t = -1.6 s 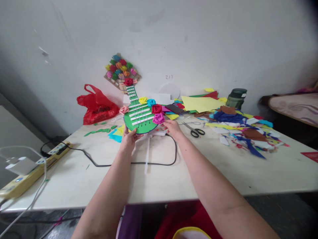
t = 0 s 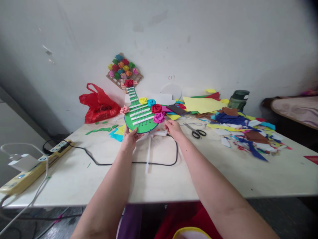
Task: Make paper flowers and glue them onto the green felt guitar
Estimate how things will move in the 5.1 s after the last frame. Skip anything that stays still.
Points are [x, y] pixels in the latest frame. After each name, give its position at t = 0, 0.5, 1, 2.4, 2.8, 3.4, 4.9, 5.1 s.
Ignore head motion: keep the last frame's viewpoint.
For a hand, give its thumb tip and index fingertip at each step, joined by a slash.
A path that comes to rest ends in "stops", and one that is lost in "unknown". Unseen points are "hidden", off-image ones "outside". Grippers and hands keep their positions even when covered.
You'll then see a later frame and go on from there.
green felt guitar with paper flowers: [140, 115] [140, 115] [140, 115] [141, 116] [146, 117] [146, 117] [148, 118] [148, 119]
left hand: [139, 129]/[133, 121] [138, 129]/[132, 121] [137, 129]/[133, 122] [137, 129]/[134, 125] [139, 130]/[136, 127] stops
right hand: [164, 120]/[165, 126] [172, 116]/[172, 120] [165, 119]/[165, 119] [163, 124]/[163, 119] [162, 121]/[165, 123] [179, 112]/[178, 114] [177, 113]/[177, 114] [176, 114]/[176, 116]

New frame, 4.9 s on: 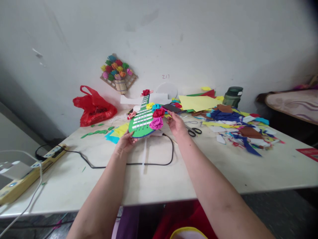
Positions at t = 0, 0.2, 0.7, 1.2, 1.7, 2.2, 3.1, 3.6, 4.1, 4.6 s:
green felt guitar with paper flowers: [143, 119] [143, 119] [142, 120] [139, 117] [137, 117] [136, 116] [113, 117] [121, 115] [126, 114] [132, 114]
left hand: [134, 133]/[133, 129] [134, 132]/[133, 129] [134, 133]/[133, 129] [134, 132]/[131, 126] [133, 131]/[130, 126] [133, 131]/[129, 124] [120, 128]/[108, 124] [126, 129]/[114, 122] [129, 128]/[119, 120] [132, 129]/[123, 120]
right hand: [172, 112]/[171, 113] [170, 113]/[171, 115] [173, 112]/[173, 115] [162, 124]/[161, 122] [160, 120]/[162, 123] [169, 114]/[170, 121] unknown

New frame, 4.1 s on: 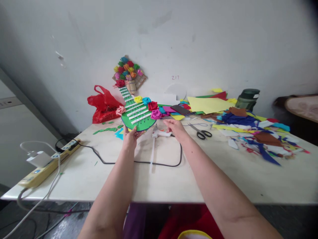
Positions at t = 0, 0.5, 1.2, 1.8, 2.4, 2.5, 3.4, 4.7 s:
green felt guitar with paper flowers: [136, 113] [141, 113] [135, 113] [115, 121] [110, 121] [110, 122] [106, 127] [105, 128]
left hand: [138, 127]/[129, 119] [141, 128]/[133, 119] [138, 127]/[128, 120] [124, 128]/[112, 128] [120, 129]/[107, 130] [118, 128]/[106, 128] [114, 131]/[105, 128] [121, 123]/[119, 122]
right hand: [163, 122]/[164, 122] [162, 122]/[163, 125] [164, 122]/[167, 127] [164, 124]/[165, 128] [162, 126]/[164, 129] [161, 126]/[163, 130] [158, 127]/[161, 131] [161, 126]/[160, 130]

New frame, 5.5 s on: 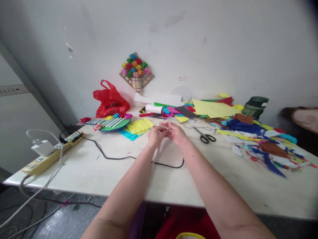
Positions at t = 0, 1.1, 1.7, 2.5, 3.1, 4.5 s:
left hand: [167, 131]/[166, 130] [167, 130]/[166, 134] [160, 124]/[157, 129] [164, 126]/[164, 132] [159, 123]/[159, 130] [167, 133]/[168, 133]

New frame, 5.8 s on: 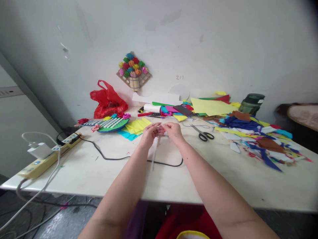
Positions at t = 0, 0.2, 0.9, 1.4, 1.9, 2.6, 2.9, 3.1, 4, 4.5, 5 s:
left hand: [158, 125]/[160, 124] [157, 125]/[160, 125] [157, 122]/[163, 127] [161, 125]/[161, 130] [159, 126]/[158, 128] [163, 126]/[162, 129] [160, 125]/[160, 127] [160, 124]/[160, 127] [157, 122]/[157, 134] [154, 120]/[156, 134] [141, 116]/[149, 127]
right hand: [162, 125]/[161, 127] [166, 120]/[165, 124] [162, 122]/[161, 124] [161, 129]/[157, 129] [165, 124]/[163, 125] [166, 127]/[163, 128] [166, 124]/[166, 127] [161, 128]/[161, 129] [157, 128]/[157, 133] [156, 125]/[155, 125] [160, 121]/[164, 130]

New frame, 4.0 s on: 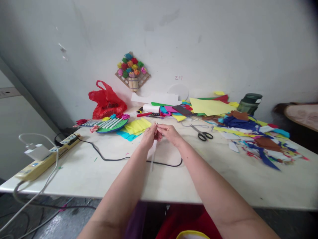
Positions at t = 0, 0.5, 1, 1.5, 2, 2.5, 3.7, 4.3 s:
white hot glue gun: [163, 134] [163, 134] [163, 134] [163, 134] [160, 132] [157, 129] stops
left hand: [156, 122]/[156, 134] [154, 121]/[155, 134] [140, 117]/[148, 128] [141, 120]/[143, 128] [132, 123]/[134, 127] [130, 120]/[132, 126] [176, 148]/[175, 140] [169, 139]/[170, 139]
right hand: [157, 128]/[157, 133] [155, 125]/[154, 126] [160, 122]/[163, 130] [168, 124]/[169, 128] [166, 135]/[166, 133] [162, 131]/[164, 130] unknown

